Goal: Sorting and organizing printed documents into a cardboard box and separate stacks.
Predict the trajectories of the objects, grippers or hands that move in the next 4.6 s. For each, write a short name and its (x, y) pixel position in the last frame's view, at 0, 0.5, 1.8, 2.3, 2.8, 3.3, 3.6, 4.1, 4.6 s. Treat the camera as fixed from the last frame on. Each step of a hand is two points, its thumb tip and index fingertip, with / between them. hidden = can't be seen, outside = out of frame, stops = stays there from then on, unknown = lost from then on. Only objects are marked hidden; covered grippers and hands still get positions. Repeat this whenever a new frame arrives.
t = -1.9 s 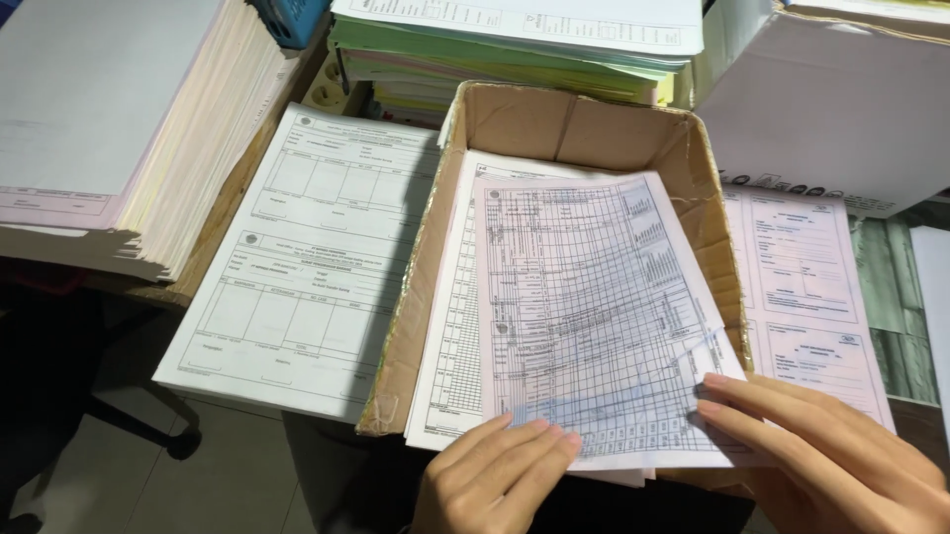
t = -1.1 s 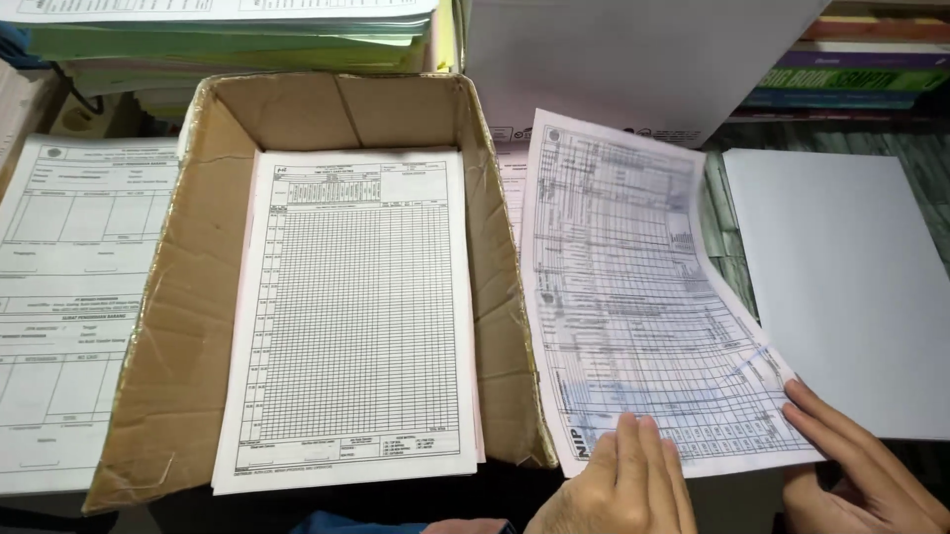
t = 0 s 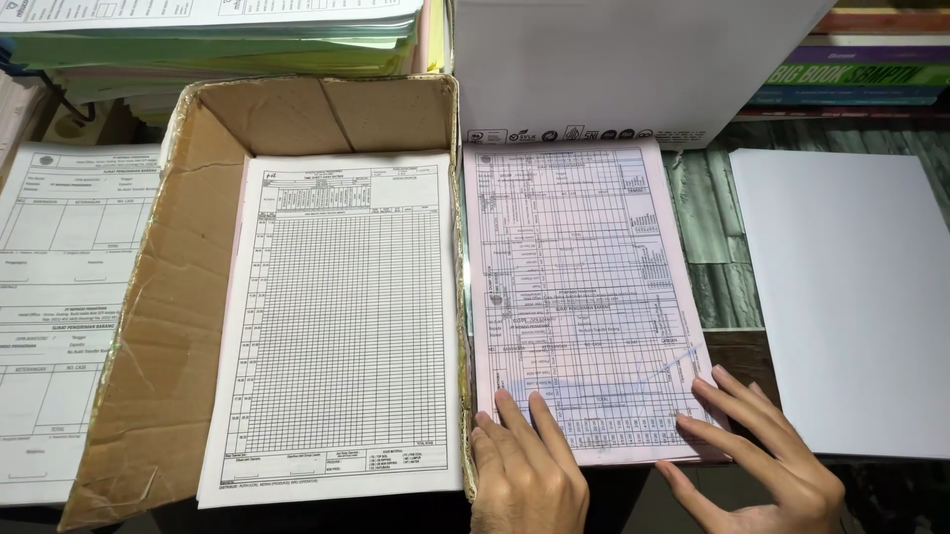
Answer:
pink NIP table form: (579, 289) (589, 290) (513, 286) (513, 286) (513, 286) (513, 286) (513, 286) (513, 286) hidden
white fine-grid form: (341, 314) (341, 314) (341, 314) (341, 314) (434, 313) (426, 351) (396, 334) (436, 298) (210, 302)
left hand: (536, 440)/(533, 397) (622, 452)/(610, 442) (382, 491)/(401, 424) (397, 450)/(318, 345) (395, 449)/(335, 351) (362, 533)/(356, 473) (257, 512)/outside (249, 522)/(263, 501) outside
right hand: (656, 459)/(675, 416) (641, 452)/(622, 413) (530, 314)/(537, 217) (564, 303)/(561, 222) (462, 324)/(452, 289) (375, 522)/(350, 446) outside/(349, 477) (516, 487)/(500, 444) outside/(157, 462)

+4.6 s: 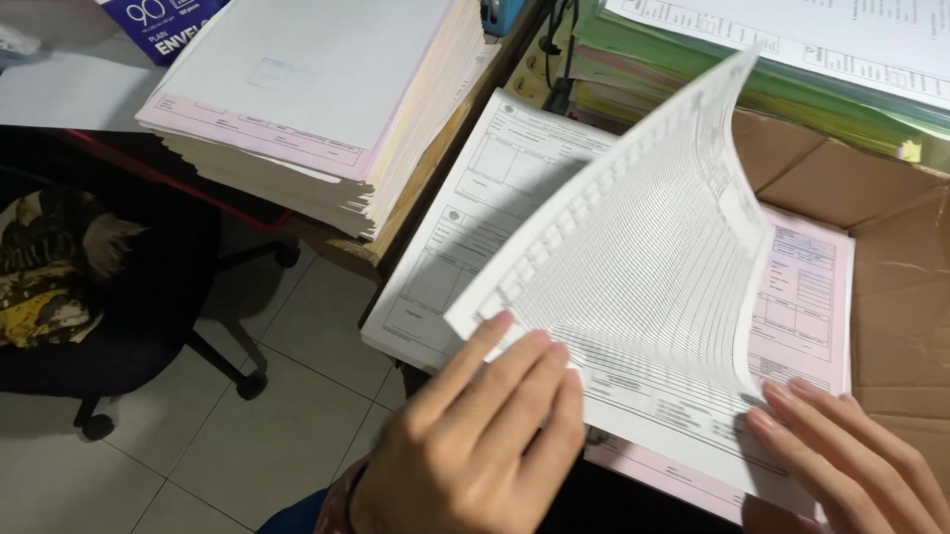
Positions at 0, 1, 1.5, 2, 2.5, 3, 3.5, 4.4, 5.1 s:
white fine-grid form: (638, 274) (529, 242) (529, 248) (542, 261) (544, 268) (533, 243) stops
pink docket form: (799, 319) (799, 319) (799, 319) (799, 319) (799, 319) (799, 319) (799, 319) (813, 341) outside
left hand: (592, 378)/(576, 391) (447, 376)/(460, 244) (529, 107)/(513, 101) (638, 133)/(627, 152) (649, 158)/(645, 147) (576, 179)/(558, 145) (371, 327)/(419, 247) (704, 500)/(728, 451) (816, 529)/(823, 512)
right hand: (741, 506)/(755, 415) (550, 417)/(574, 378) (549, 406)/(579, 393) (611, 384)/(620, 371) (581, 394)/(590, 402) (569, 399)/(578, 407) (570, 396)/(568, 401) (778, 521)/(777, 487) outside/(921, 509)

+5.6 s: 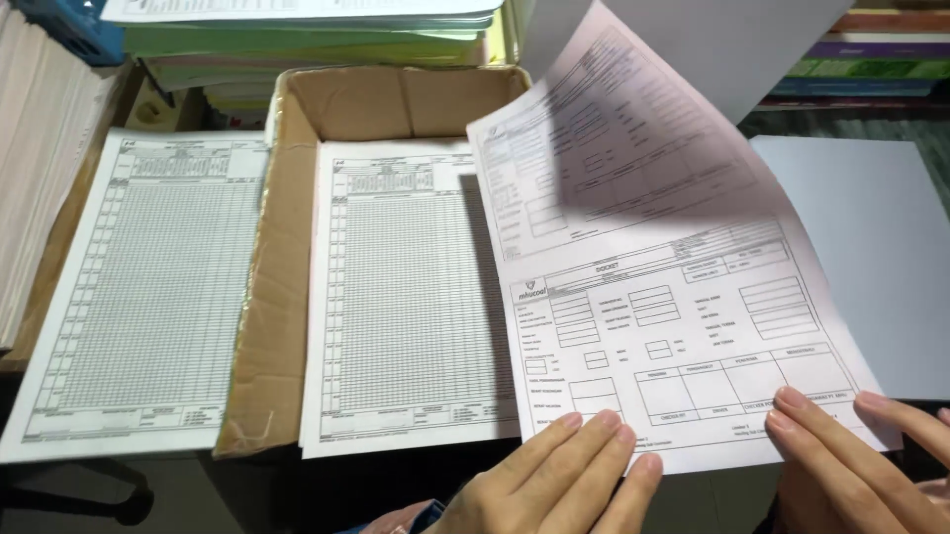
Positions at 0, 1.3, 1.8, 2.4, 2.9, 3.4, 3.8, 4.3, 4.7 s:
white fine-grid form: (416, 285) (416, 285) (416, 285) (416, 285) (422, 283) (413, 299) (342, 282) (116, 293) (183, 300)
left hand: (652, 497)/(649, 465) (652, 393)/(656, 382) (654, 397)/(654, 379) (551, 428)/(547, 419) (401, 425)/(414, 410) (346, 406)/(382, 377) (188, 469)/(240, 414) outside (87, 493)/(64, 374)
right hand: (798, 505)/(781, 413) (744, 372)/(724, 367) (726, 384)/(712, 365) (697, 392)/(688, 374) (527, 401)/(520, 378) (497, 451)/(511, 385) (464, 467)/(455, 404) (132, 424)/(111, 442) (212, 448)/(208, 429)

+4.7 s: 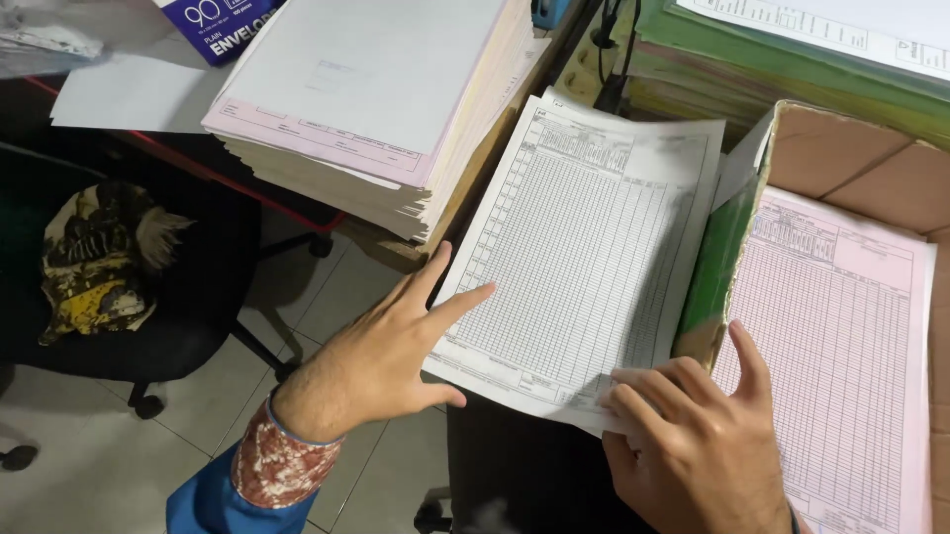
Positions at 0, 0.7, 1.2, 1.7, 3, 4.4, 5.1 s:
white fine-grid form: (576, 260) (571, 258) (566, 264) (557, 264) (595, 240) stops
pink fine-grid form: (824, 349) (824, 349) (824, 349) (824, 349) (867, 374) outside outside
left hand: (457, 392)/(492, 285) (556, 152)/(562, 121) (545, 106)/(546, 100) (593, 118)/(574, 78) (833, 531)/outside outside outside
right hand: (612, 420)/(617, 402) (590, 425)/(609, 391) (587, 407)/(613, 385) (586, 411)/(600, 371) outside outside outside

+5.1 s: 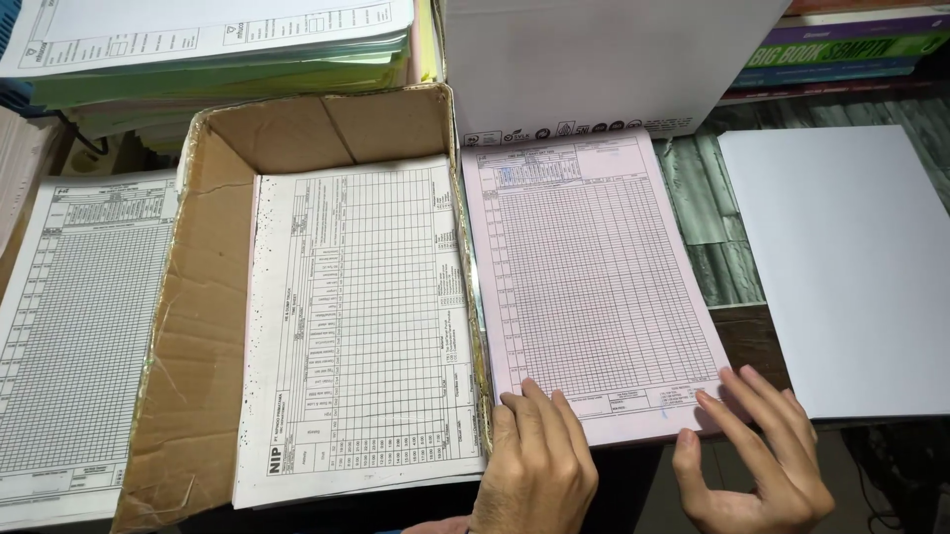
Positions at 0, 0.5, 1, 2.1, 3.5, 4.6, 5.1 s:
white NIP table form: (362, 319) (362, 319) (362, 319) (340, 316) (106, 330) (227, 347) (234, 348)
left hand: (559, 426)/(552, 388) (491, 477)/(479, 429) (332, 487)/(339, 473) (319, 465)/(314, 512) outside/(6, 484) (169, 178)/(149, 169) (278, 191)/(261, 175)
right hand: (692, 416)/(695, 397) (686, 420)/(683, 408) (494, 487)/(472, 482) (389, 481)/(373, 450) (110, 507)/(74, 506) (243, 519)/(236, 482) (257, 504)/(254, 475)

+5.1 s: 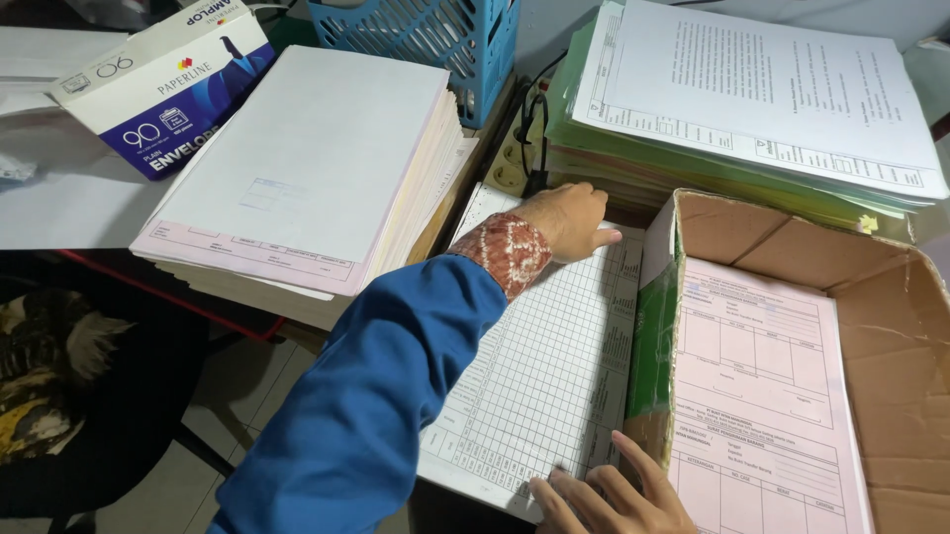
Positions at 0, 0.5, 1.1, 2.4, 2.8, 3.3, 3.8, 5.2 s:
white NIP table form: (534, 353) (520, 334) stops
pink delivery note form: (757, 408) (757, 408) (749, 425) outside outside outside outside outside
left hand: (620, 237)/(593, 216) (454, 468)/(388, 377) outside outside outside outside outside outside
right hand: (537, 509)/(538, 480) (536, 511)/(530, 481) outside unknown

